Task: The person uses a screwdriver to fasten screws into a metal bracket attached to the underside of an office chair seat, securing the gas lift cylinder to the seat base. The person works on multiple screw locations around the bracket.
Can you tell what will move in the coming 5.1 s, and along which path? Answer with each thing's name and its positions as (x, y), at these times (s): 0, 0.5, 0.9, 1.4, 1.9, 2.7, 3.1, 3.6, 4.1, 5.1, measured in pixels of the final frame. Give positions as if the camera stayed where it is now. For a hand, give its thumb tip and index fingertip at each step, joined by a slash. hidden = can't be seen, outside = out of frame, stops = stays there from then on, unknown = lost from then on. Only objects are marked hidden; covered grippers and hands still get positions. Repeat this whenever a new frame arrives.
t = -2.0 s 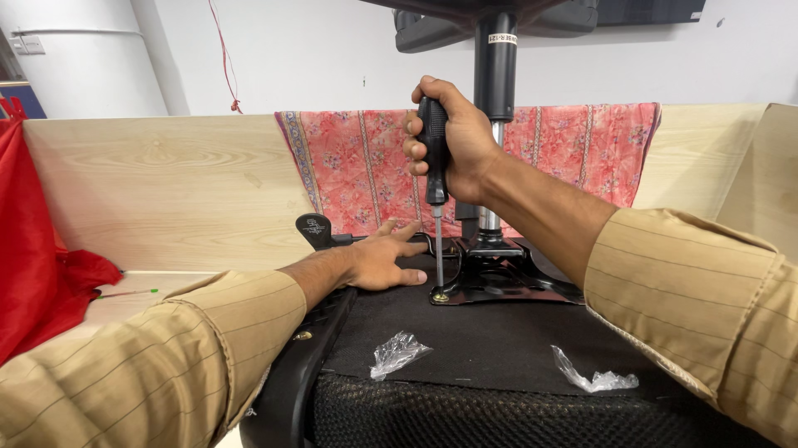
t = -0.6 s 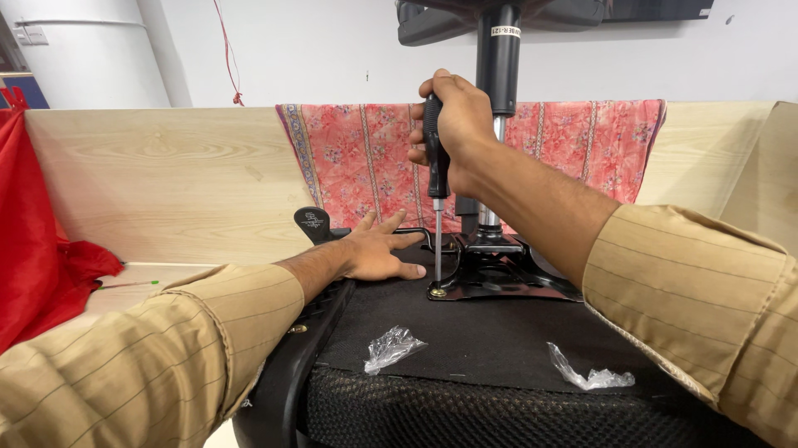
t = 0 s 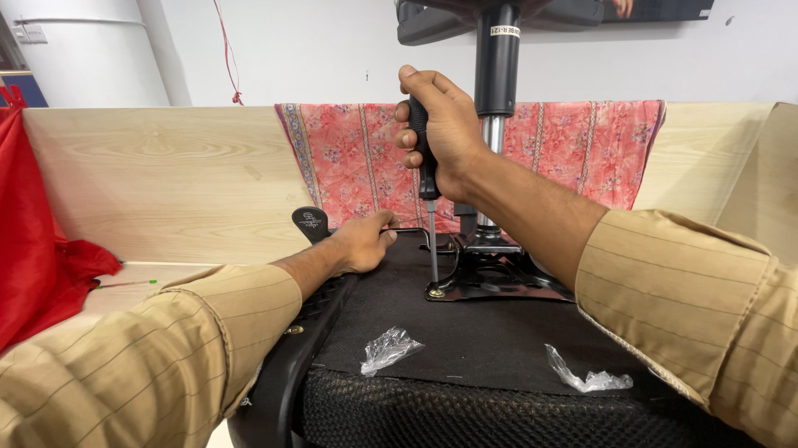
right hand: (403, 70)/(407, 95) (407, 69)/(403, 92) (440, 72)/(426, 86) (424, 62)/(417, 94) (403, 75)/(414, 94) (431, 84)/(422, 98) (416, 59)/(405, 89) (424, 75)/(410, 91) (408, 65)/(404, 87) (407, 64)/(403, 94)

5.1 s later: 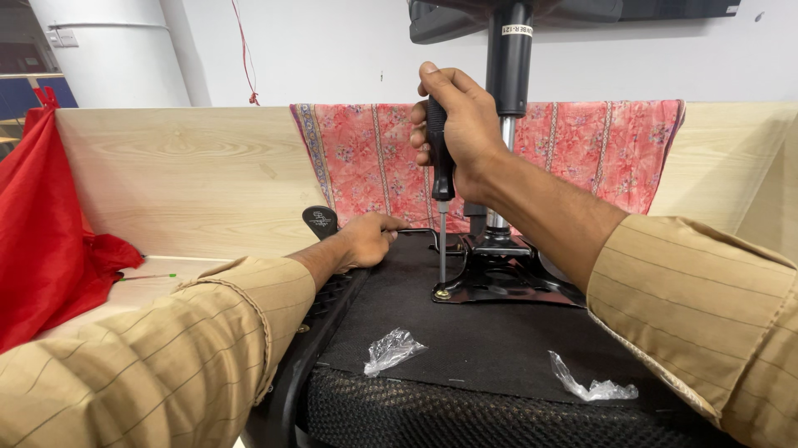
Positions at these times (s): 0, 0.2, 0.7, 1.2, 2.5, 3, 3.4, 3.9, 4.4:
right hand: (426, 65)/(422, 96) (448, 79)/(427, 99) (427, 69)/(414, 90) (445, 78)/(429, 92) (427, 63)/(420, 94) (438, 74)/(427, 87) (444, 74)/(426, 91) (441, 76)/(431, 89) (450, 74)/(428, 89)

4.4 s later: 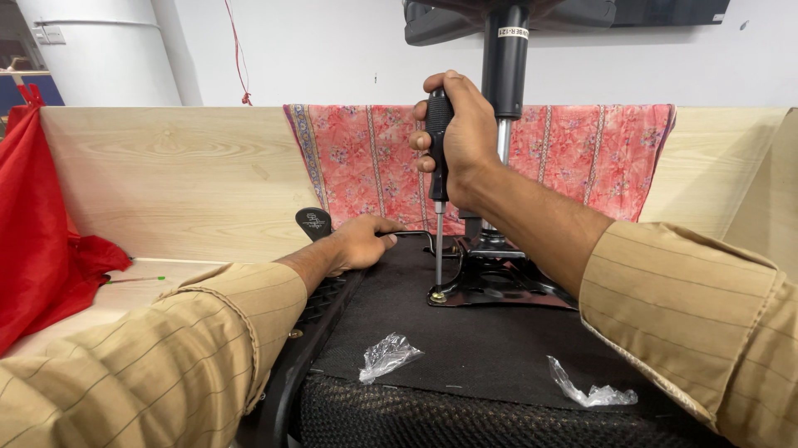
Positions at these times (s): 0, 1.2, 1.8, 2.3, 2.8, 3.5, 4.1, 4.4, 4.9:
right hand: (449, 75)/(427, 91) (403, 67)/(389, 89) (429, 79)/(415, 88) (408, 64)/(392, 87) (429, 71)/(404, 91) (410, 77)/(404, 87) (407, 66)/(414, 92) (412, 70)/(397, 91) (393, 77)/(403, 84)

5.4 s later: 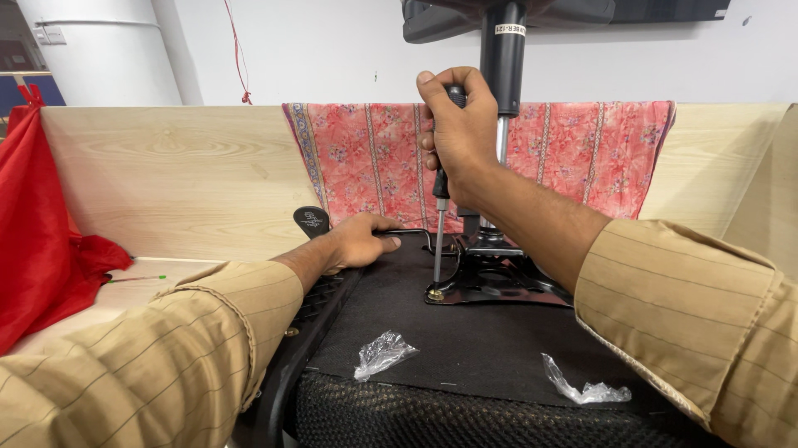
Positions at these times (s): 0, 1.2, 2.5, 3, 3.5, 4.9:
right hand: (420, 78)/(434, 93) (405, 61)/(396, 81) (431, 58)/(426, 88) (405, 77)/(414, 90) (439, 73)/(436, 85) (434, 46)/(427, 89)

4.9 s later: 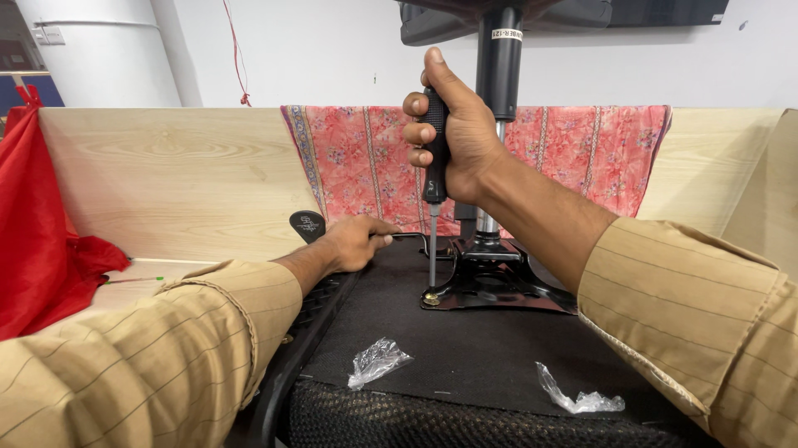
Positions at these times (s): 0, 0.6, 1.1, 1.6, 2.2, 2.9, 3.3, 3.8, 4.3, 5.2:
right hand: (434, 48)/(427, 90) (420, 74)/(423, 94) (407, 72)/(395, 94) (439, 71)/(421, 86) (434, 71)/(430, 89) (426, 64)/(420, 91) (436, 65)/(418, 88) (415, 67)/(412, 87) (418, 69)/(402, 87) (438, 70)/(440, 98)

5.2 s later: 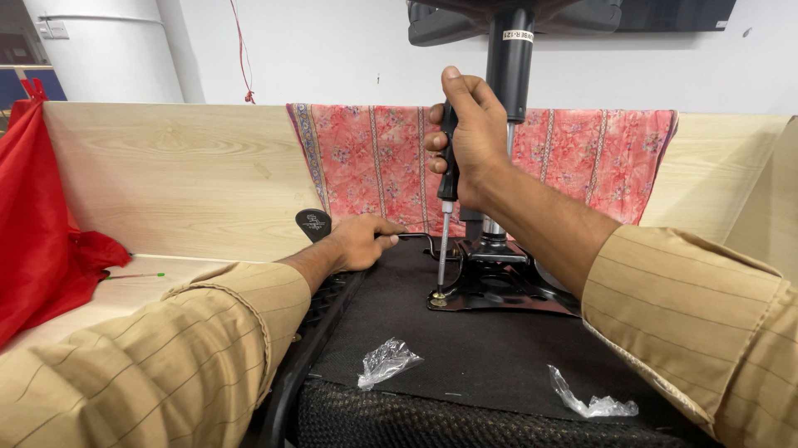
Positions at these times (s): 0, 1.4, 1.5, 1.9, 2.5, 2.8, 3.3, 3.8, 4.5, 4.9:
black-handled screwdriver: (448, 189) (434, 186) (439, 186) (444, 188) (438, 189) (433, 187) (442, 189) (430, 187) (438, 188) (439, 185)
right hand: (448, 71)/(450, 99) (445, 68)/(411, 87) (453, 77)/(415, 86) (453, 66)/(440, 93) (430, 59)/(430, 88) (442, 71)/(421, 98) (435, 74)/(450, 87) (438, 70)/(413, 84) (449, 72)/(428, 84) (435, 49)/(422, 83)

